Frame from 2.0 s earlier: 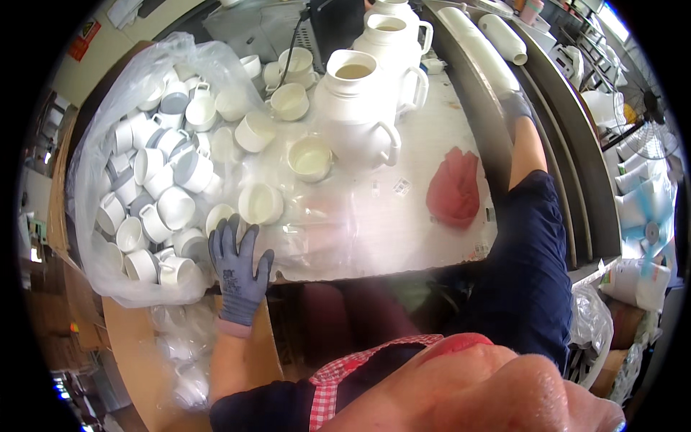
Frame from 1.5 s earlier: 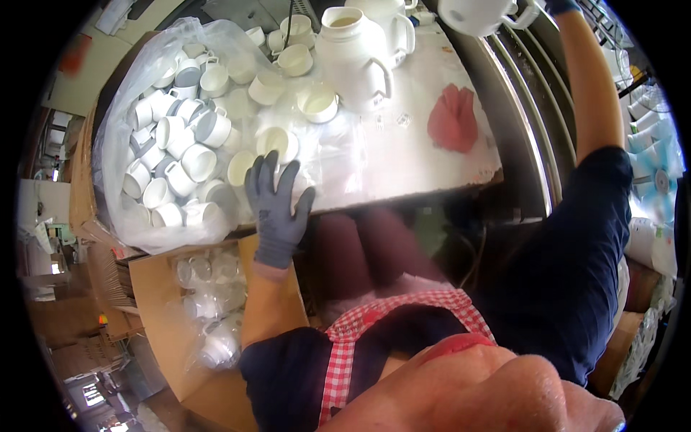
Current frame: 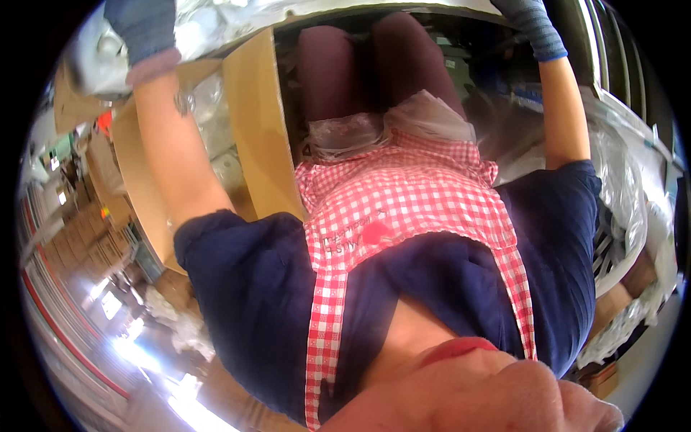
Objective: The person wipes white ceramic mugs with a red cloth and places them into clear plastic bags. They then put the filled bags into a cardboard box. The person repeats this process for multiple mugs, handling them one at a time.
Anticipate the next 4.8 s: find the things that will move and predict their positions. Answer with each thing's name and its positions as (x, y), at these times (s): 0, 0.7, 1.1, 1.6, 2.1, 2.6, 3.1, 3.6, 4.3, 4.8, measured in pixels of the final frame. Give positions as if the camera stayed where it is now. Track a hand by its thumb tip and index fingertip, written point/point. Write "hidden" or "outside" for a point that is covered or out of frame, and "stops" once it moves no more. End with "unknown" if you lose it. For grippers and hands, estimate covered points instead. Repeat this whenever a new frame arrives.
white thermos jug: hidden (179, 53) outside (422, 1) (425, 13) (481, 62) (439, 23) (485, 17) outside outside
red cloth: outside outside outside hidden outside (427, 26) (511, 21) (555, 11) outside outside
right hand: outside (454, 1)/outside (423, 24)/(402, 6) unknown

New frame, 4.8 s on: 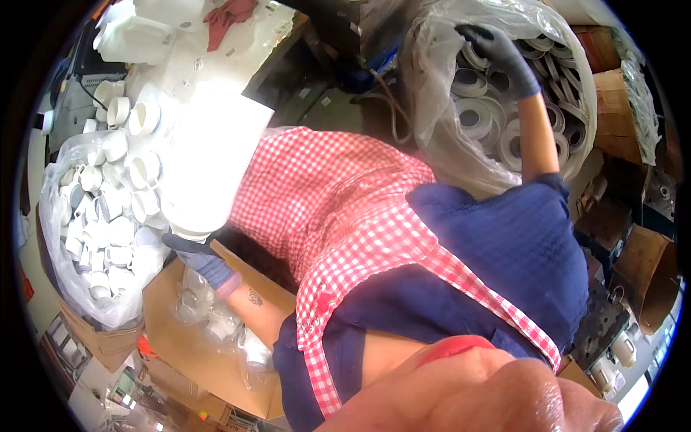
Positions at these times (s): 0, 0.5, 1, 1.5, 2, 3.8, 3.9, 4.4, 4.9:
white thermos jug: (214, 162) (189, 126) (213, 95) (195, 126) (155, 165) (216, 203) (216, 204) (213, 199) (260, 198)
red cloth: (229, 19) (230, 10) (177, 171) (227, 52) (220, 34) stops
grey round jug base: hidden hidden hidden hidden hidden (142, 198) (143, 200) (208, 110) hidden
white cup lid with grey top: hidden hidden hidden hidden hidden (86, 217) (86, 217) (86, 217) (122, 149)
left hand: (186, 211)/(172, 207) (155, 210)/(139, 205) (148, 184)/(152, 182) (173, 177)/(158, 178) (156, 225)/(158, 207) (251, 251)/(216, 234) (249, 253)/(215, 235) (175, 312)/(153, 295) (190, 184)/(182, 168)
right hand: (466, 36)/(458, 25) (241, 12)/(222, 8) (180, 173)/(159, 184) (219, 58)/(199, 57) (501, 71)/(508, 76) (190, 206)/(144, 198) (191, 207)/(144, 200) (177, 100)/(189, 138) (151, 125)/(151, 129)

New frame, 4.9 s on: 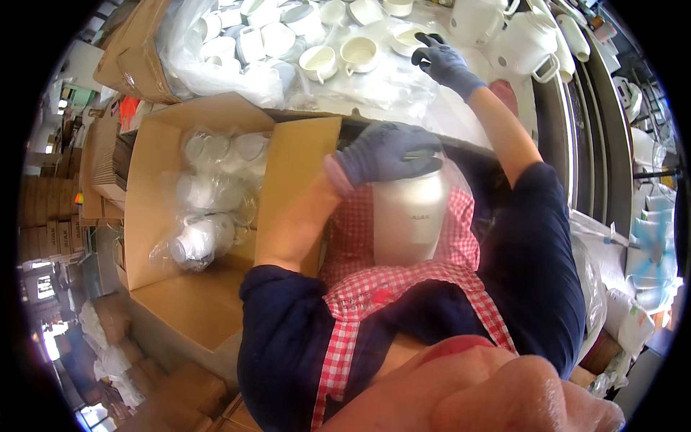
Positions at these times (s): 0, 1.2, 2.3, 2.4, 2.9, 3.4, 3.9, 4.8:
white cup lid with grey top: (407, 40) (404, 140) (400, 151) stops
clear plastic bag: hidden hidden (389, 99) (381, 90) (383, 91) (388, 83) (383, 81) (398, 77)
left hand: (433, 164)/(438, 147) (426, 83)/(429, 67) (366, 64)/(368, 73) (356, 65)/(354, 59) (367, 72)/(362, 68) (366, 65)/(361, 61) (365, 70)/(363, 63) (307, 56)/(309, 45)
right hand: (422, 63)/(418, 62) (420, 118)/(416, 108) (407, 71)/(397, 63) (396, 84)/(394, 77) (391, 66)/(397, 72) (397, 52)/(393, 46) (400, 42)/(394, 33) (489, 94)/(494, 91)

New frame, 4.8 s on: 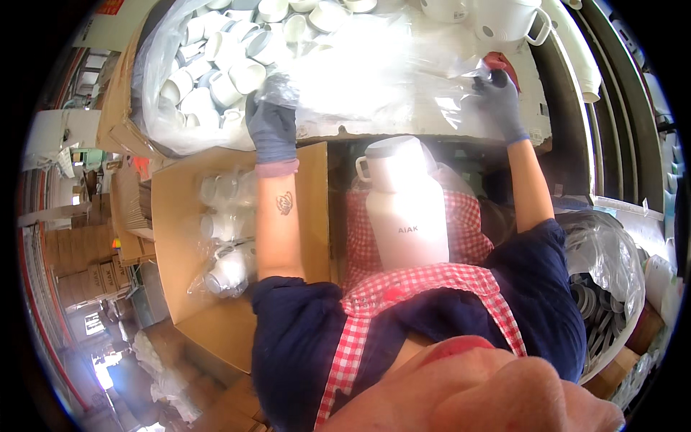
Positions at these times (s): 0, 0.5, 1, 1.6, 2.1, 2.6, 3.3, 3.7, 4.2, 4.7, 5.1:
white thermos jug: (407, 225) (407, 225) (407, 225) (407, 225) (407, 225) (393, 236) (359, 236) (265, 315) (258, 309) (254, 308) (278, 344)
white cup lid with grey top: (395, 163) (395, 163) (395, 163) (395, 163) (395, 163) (365, 163) (327, 185) hidden hidden hidden hidden
clear plastic bag: (373, 86) (284, 111) (208, 180) (314, 117) (366, 113) (376, 179) (345, 247) (245, 363) (255, 308) (252, 309) (276, 344)
left hand: (279, 92)/(278, 81) (231, 128)/(228, 116) (166, 231)/(166, 204) (373, 99)/(358, 83) (335, 139)/(338, 132) (372, 239)/(369, 234) (329, 316)/(338, 308) (218, 287)/(209, 267) (227, 295)/(226, 293) (228, 296)/(228, 294) (250, 335)/(247, 334)
right hand: (476, 76)/(481, 71) (369, 93)/(348, 83) (383, 44)/(382, 39) (363, 103)/(367, 72) (424, 110)/(418, 90) (436, 172)/(422, 165) (406, 249)/(401, 224) (284, 249)/(250, 234) (305, 147)/(291, 135) (506, 138)/(497, 124) (494, 33)/(482, 11)

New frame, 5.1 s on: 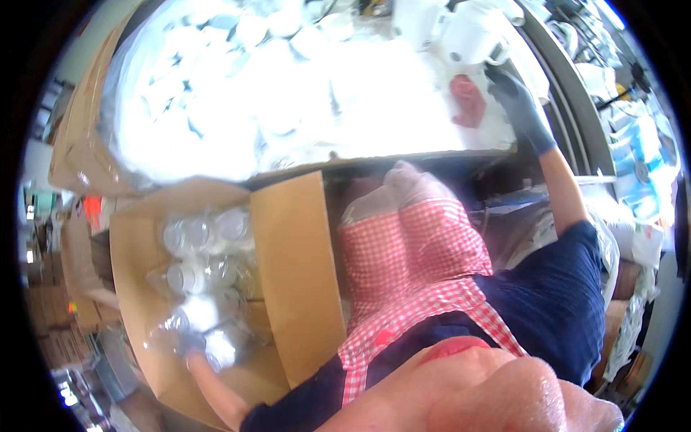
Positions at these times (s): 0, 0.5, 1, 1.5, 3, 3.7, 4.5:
white thermos jug: (221, 348) (241, 360) stops
white thermos jug: (472, 36) (498, 36) (445, 97) (399, 125) (440, 121) (457, 124) (338, 109)
red cloth: (466, 100) (466, 100) (466, 100) (476, 100) (473, 110) (455, 141) (488, 139)
left hand: (192, 336)/(189, 334) (250, 267)/(247, 252) (439, 141)/(427, 65) (381, 165)/(343, 137) (420, 165)/(391, 119) (391, 148)/(381, 128) (292, 155)/(300, 137)
right hand: (492, 88)/(489, 69) (533, 52)/(536, 42) (472, 107)/(473, 93) (477, 93)/(477, 81) (471, 107)/(470, 91) (415, 173)/(416, 152) (556, 234)/(551, 230)

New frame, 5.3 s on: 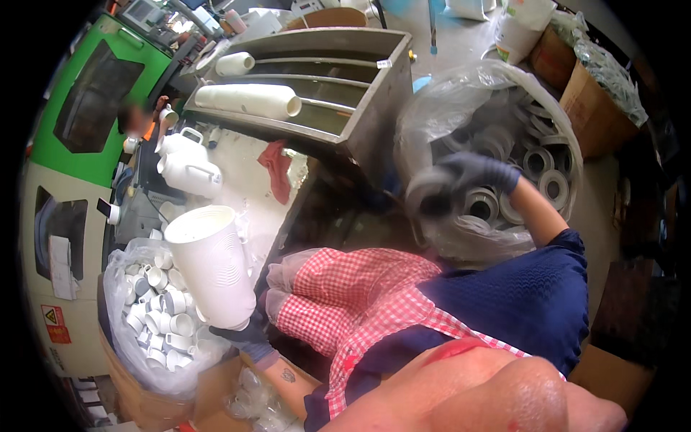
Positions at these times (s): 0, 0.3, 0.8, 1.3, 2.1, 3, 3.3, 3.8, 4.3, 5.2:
white thermos jug: (213, 267) (243, 269) (232, 325) (233, 336) (287, 333) (291, 330) (291, 330) (303, 331) (307, 323) (307, 323)
grey round jug base: (434, 195) (354, 223) (224, 279) (281, 243) hidden hidden hidden hidden hidden hidden
white cup lid with grey top: hidden hidden hidden hidden (212, 243) (254, 299) (269, 296) (260, 314) (251, 304) (251, 304)
left hand: (209, 320)/(220, 292) (218, 329)/(235, 306) (268, 329)/(264, 314) (260, 370)/(222, 348) (272, 287)/(271, 274) (244, 289)/(241, 284) (217, 286)/(206, 276) (266, 281)/(257, 268) (206, 279)/(207, 262) (195, 259)/(188, 263)
right hand: (451, 199)/(437, 175) (346, 180)/(338, 193) (258, 293)/(232, 276) (251, 242)/(259, 242) (209, 240)/(202, 224) (234, 261)/(240, 272) (246, 268)/(259, 276) (271, 288)/(258, 287) (252, 200)/(245, 193) (184, 247)/(179, 243)

